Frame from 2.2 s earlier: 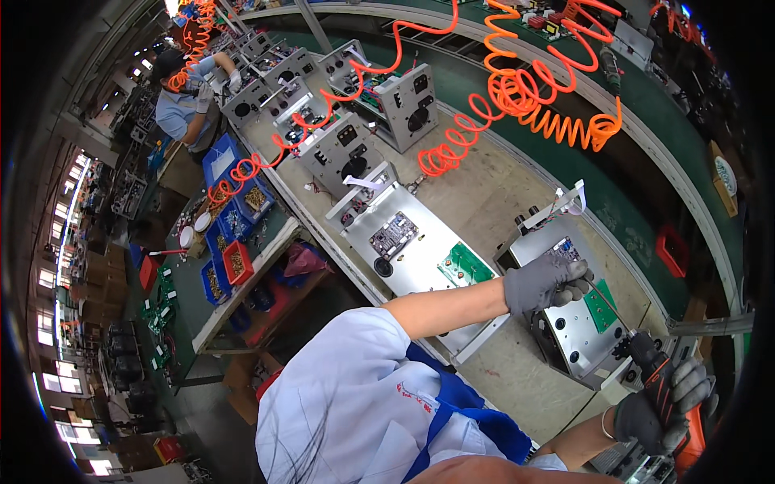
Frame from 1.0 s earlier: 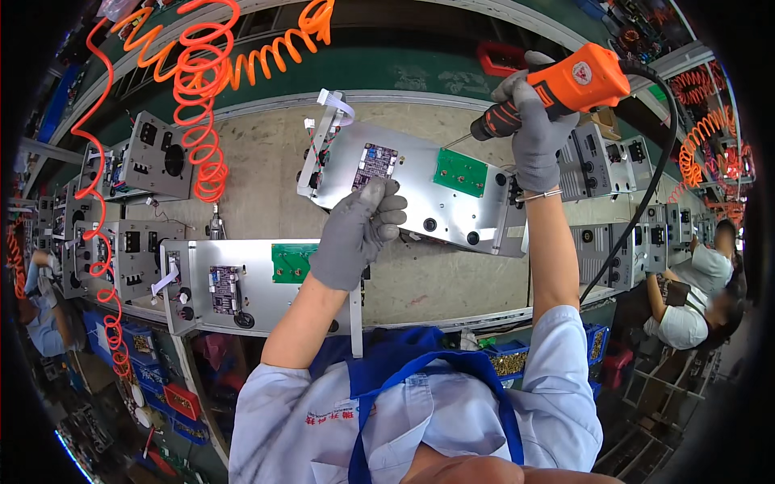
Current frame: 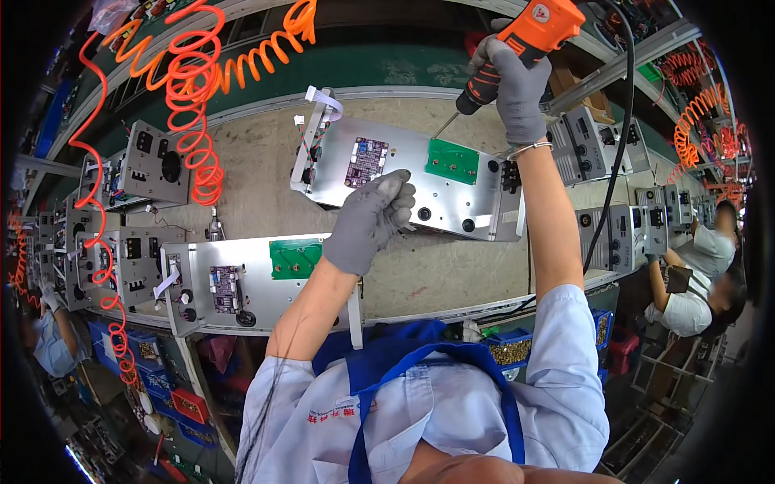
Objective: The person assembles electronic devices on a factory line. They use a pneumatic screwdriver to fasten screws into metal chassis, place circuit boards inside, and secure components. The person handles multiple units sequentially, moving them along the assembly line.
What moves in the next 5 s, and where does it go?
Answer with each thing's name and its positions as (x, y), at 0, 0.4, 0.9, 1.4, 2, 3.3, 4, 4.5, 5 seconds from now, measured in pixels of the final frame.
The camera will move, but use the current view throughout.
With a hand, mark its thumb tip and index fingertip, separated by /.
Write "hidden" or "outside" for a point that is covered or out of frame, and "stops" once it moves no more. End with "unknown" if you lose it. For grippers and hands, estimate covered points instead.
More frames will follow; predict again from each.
orange electric screwdriver: (515, 48) (479, 37) (497, 46) (496, 47) (614, 209) (546, 121) (489, 52) (626, 437) (533, 419)
left hand: (392, 181)/(405, 176) (389, 178)/(402, 171) (388, 180)/(400, 171) (388, 181)/(401, 174) (378, 168)/(395, 172) (366, 162)/(401, 175) (360, 167)/(386, 166) (349, 142)/(374, 147) (416, 295)/(417, 267)
right hand: (491, 45)/(492, 27) (459, 39)/(462, 19) (466, 51)/(469, 28) (474, 48)/(472, 30) (656, 235)/(697, 161) (506, 114)/(530, 74) (455, 92)/(468, 52) (638, 463)/(660, 444) (543, 409)/(549, 407)

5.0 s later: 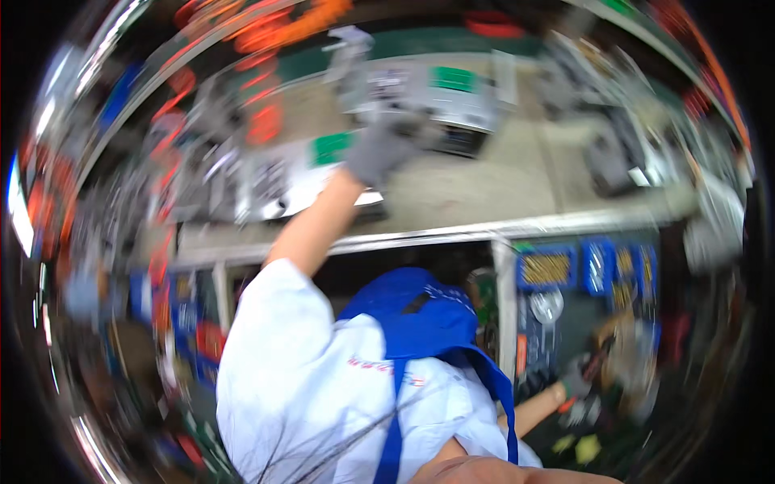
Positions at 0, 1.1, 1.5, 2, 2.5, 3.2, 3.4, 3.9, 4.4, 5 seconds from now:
orange electric screwdriver: (585, 375) hidden hidden hidden hidden hidden hidden hidden hidden (374, 433)
green circuit board with wires: hidden (207, 437) (207, 437) (207, 437) (207, 437) (216, 439) (210, 435) (208, 417) (206, 411) (187, 337)
green circuit board with wires: hidden (225, 456) (225, 456) (225, 456) (225, 456) (225, 456) (225, 456) (229, 453) (226, 446) (163, 431)
left hand: (419, 142)/(418, 123) (215, 350)/(213, 343) (206, 326)/(209, 321) (218, 327)/(215, 318) (224, 436)/(229, 436) (225, 447)/(225, 444) (219, 444)/(220, 440) (241, 457)/(244, 454) (238, 449)/(238, 447) (175, 442)/(172, 437)
right hand: (595, 361)/(602, 359) (264, 241)/(259, 246) (227, 276)/(222, 288) (231, 306)/(234, 312) (198, 371)/(203, 378) (203, 417)/(210, 414) (204, 417)/(213, 419) (202, 411)/(214, 419) (204, 406)/(212, 413) (186, 324)/(185, 316)

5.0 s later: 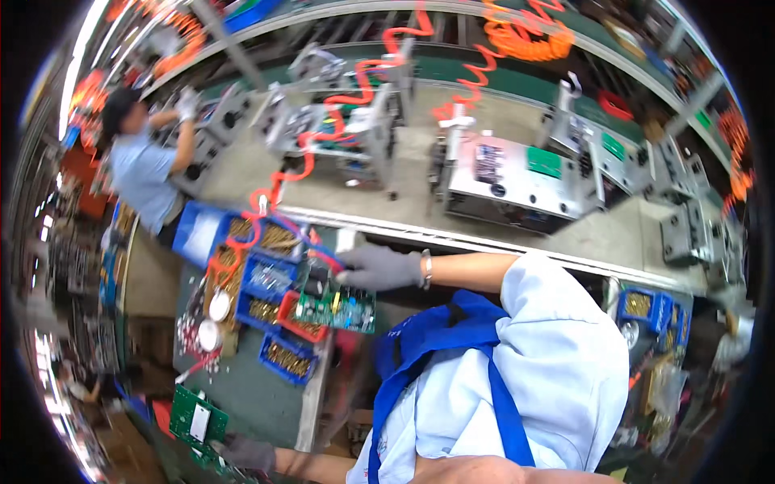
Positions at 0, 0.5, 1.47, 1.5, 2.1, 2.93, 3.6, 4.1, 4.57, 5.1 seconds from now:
green circuit board with wires: (335, 300) (636, 123) (600, 157) (600, 157) (607, 161) stops
green circuit board with wires: (197, 420) (238, 175) (514, 96) (519, 98) (575, 141) (550, 173) (541, 173) (540, 176) stops
left hand: (214, 439)/(207, 428) (226, 219)/(223, 204) (496, 105)/(477, 91) (501, 106)/(483, 91) (540, 154)/(556, 140) (526, 209)/(518, 198) (520, 207)/(515, 197) (517, 208)/(512, 200) (511, 206)/(506, 198) (501, 205)/(488, 194)
right hand: (342, 282)/(332, 272) (650, 128)/(648, 127) (618, 150)/(617, 155) (617, 150)/(617, 155) (606, 133)/(599, 125) (554, 170)/(557, 172) (550, 172)/(552, 177) (548, 172)/(549, 176) (545, 169)/(544, 168) (562, 176)/(564, 160)

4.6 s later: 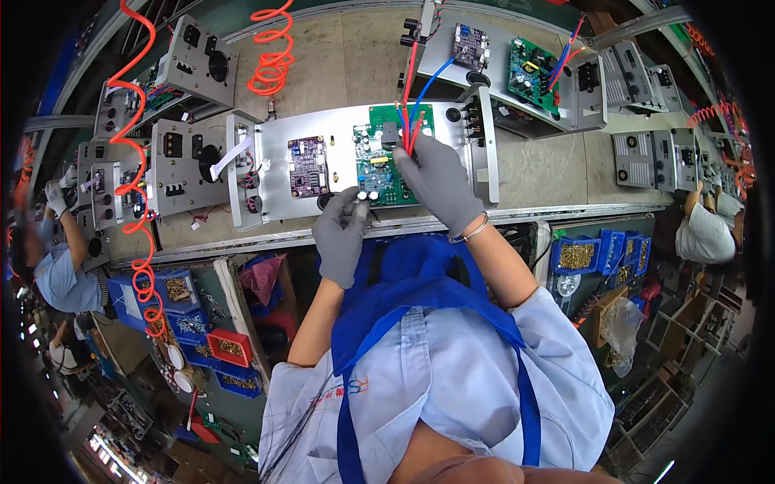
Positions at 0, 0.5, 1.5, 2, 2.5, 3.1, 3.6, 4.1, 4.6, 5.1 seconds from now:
left hand: (365, 206)/(359, 191) (345, 219)/(329, 201) (160, 342)/(154, 338) (157, 341)/(148, 339) (220, 367)/(218, 365) (245, 377)/(242, 374) (240, 384)/(239, 378) (212, 394)/(213, 382) (199, 278)/(204, 258) (266, 216)/(275, 193)
right hand: (401, 152)/(404, 144) (422, 177)/(427, 140) (185, 298)/(183, 286) (179, 319)/(174, 305) (227, 293)/(222, 279) (205, 302)/(196, 290) (193, 308)/(187, 295) (189, 317)/(184, 304) (317, 268)/(312, 243) (535, 175)/(534, 161)

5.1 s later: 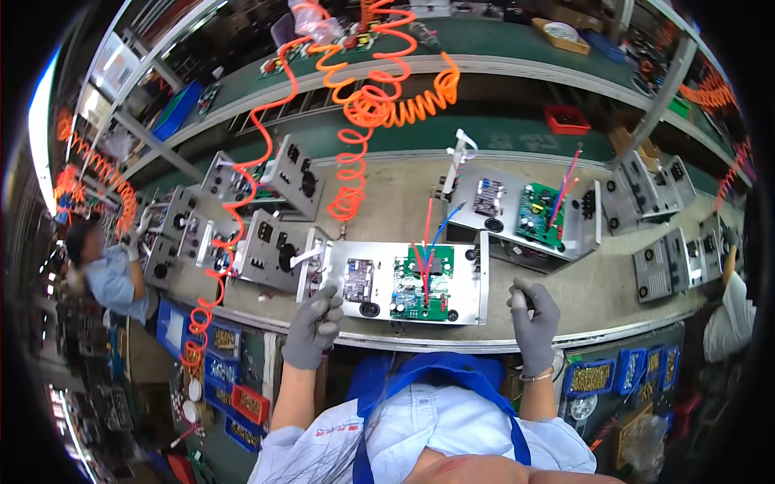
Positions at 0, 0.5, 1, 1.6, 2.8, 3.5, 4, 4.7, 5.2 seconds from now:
silver pneumatic screwdriver: (343, 232) (343, 232) (343, 232) (351, 259) (332, 260) (475, 292) (459, 294) (451, 298) (454, 302)
left hand: (322, 300)/(332, 288) (299, 292)/(312, 283) (328, 290)/(328, 289) (356, 306)/(358, 310) (360, 290)/(374, 277) (400, 308)/(413, 301) (391, 305)/(405, 301) (396, 307)/(408, 310) (389, 316)/(400, 323)
right hand: (519, 294)/(518, 283) (444, 169)/(437, 156) (359, 217)/(362, 214) (344, 220)/(353, 230) (400, 258)/(383, 178) (486, 300)/(499, 256) (470, 301)/(483, 255) (466, 307)/(479, 263) (455, 305)/(469, 275)

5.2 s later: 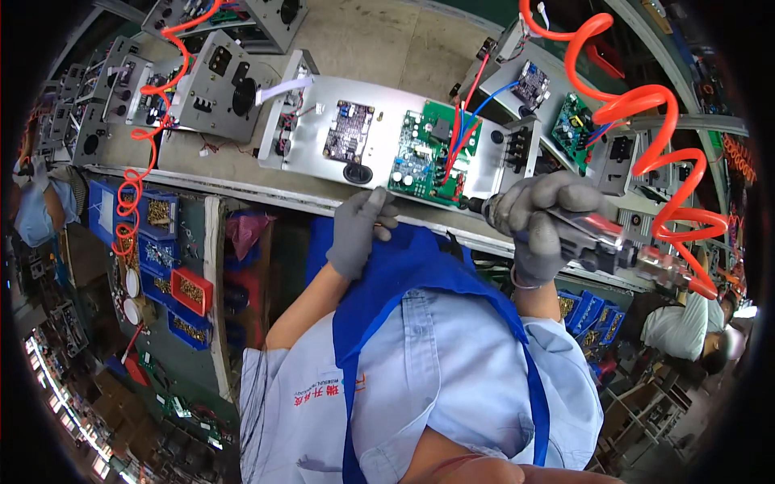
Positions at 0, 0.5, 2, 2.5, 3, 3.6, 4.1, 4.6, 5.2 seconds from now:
silver pneumatic screwdriver: (569, 232) (535, 210) (624, 248) (627, 243) (631, 229) (553, 143) (536, 130) (587, 147) (689, 249)
left hand: (382, 189)/(389, 198) (410, 184)/(405, 179) (423, 183)/(437, 190) (439, 178)/(451, 185) (407, 142)/(423, 157) (405, 121)/(399, 126) (412, 125)/(402, 132) (397, 125)/(400, 120) (575, 133)/(569, 141)
right hand: (534, 221)/(574, 192) (477, 192)/(495, 166) (609, 256)/(651, 220) (616, 254)/(655, 218) (625, 224)/(665, 197) (507, 131)/(528, 97) (471, 129)/(485, 91) (531, 137)/(545, 96) (690, 256)/(714, 238)

